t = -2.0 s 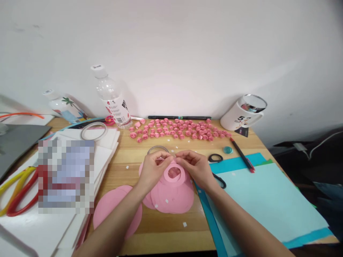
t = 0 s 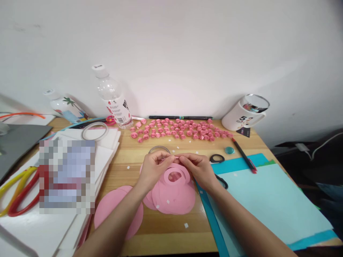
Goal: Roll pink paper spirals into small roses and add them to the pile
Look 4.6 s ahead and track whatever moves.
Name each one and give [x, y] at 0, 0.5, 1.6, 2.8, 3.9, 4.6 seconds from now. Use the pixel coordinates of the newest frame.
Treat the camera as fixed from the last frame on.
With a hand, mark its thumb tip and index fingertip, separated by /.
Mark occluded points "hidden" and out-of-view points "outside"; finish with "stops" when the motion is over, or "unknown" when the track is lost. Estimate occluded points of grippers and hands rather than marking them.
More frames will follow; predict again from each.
left hand: [190, 157]/[189, 160] [191, 158]/[189, 162] [178, 149]/[181, 154] [190, 157]/[193, 158] [196, 164]/[196, 171] [191, 161]/[191, 169]
right hand: [194, 157]/[189, 159] [193, 159]/[191, 160] [196, 156]/[195, 151] [198, 156]/[199, 150] [191, 169]/[195, 159] [192, 168]/[190, 159]

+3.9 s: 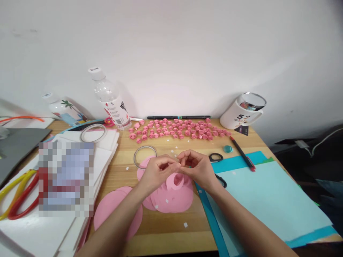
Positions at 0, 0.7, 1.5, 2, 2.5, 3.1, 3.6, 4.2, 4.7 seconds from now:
pink paper spiral: [176, 179] [173, 180] [177, 172] [176, 170] [176, 166] [177, 164] [173, 161] stops
left hand: [194, 164]/[194, 171] [189, 161]/[189, 169] [191, 158]/[194, 160] [190, 158]/[191, 163] [189, 159]/[190, 161] [192, 164]/[188, 156] [186, 155]/[186, 158] [184, 154]/[187, 155] [187, 156]/[190, 160]
right hand: [189, 169]/[193, 159] [190, 168]/[188, 159] [198, 156]/[198, 156] [196, 155]/[196, 148] [196, 157]/[198, 148] [200, 154]/[201, 151] [200, 152]/[198, 151] [199, 154]/[200, 146] [198, 154]/[201, 156]

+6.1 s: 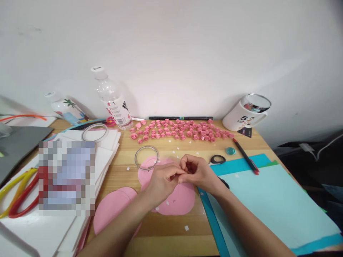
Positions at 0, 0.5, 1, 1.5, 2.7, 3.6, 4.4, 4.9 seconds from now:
pink paper spiral: [177, 176] [175, 171] [175, 168] [177, 164] [175, 164] stops
left hand: [201, 174]/[202, 178] [192, 159]/[197, 166] [192, 162]/[193, 162] [191, 158]/[194, 158] [189, 156]/[191, 159] [185, 154]/[189, 155] stops
right hand: [191, 181]/[198, 170] [196, 162]/[190, 157] [197, 162]/[192, 162] [199, 156]/[200, 156] [199, 157]/[200, 156] [205, 152]/[205, 150] [205, 152]/[208, 152] [206, 150]/[206, 147]

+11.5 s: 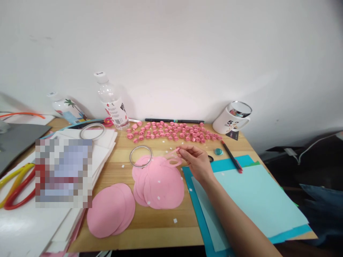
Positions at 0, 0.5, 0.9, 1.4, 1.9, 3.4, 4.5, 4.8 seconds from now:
pink paper spiral: [173, 158] [174, 162] [174, 163] [176, 166] [172, 162] [172, 166] stops
right hand: [195, 149]/[194, 147] [194, 151]/[195, 149] [193, 151]/[194, 149] [191, 153]/[194, 152] [191, 152]/[190, 149] [189, 154]/[191, 154] [190, 154]/[190, 152] [191, 153]/[191, 151]

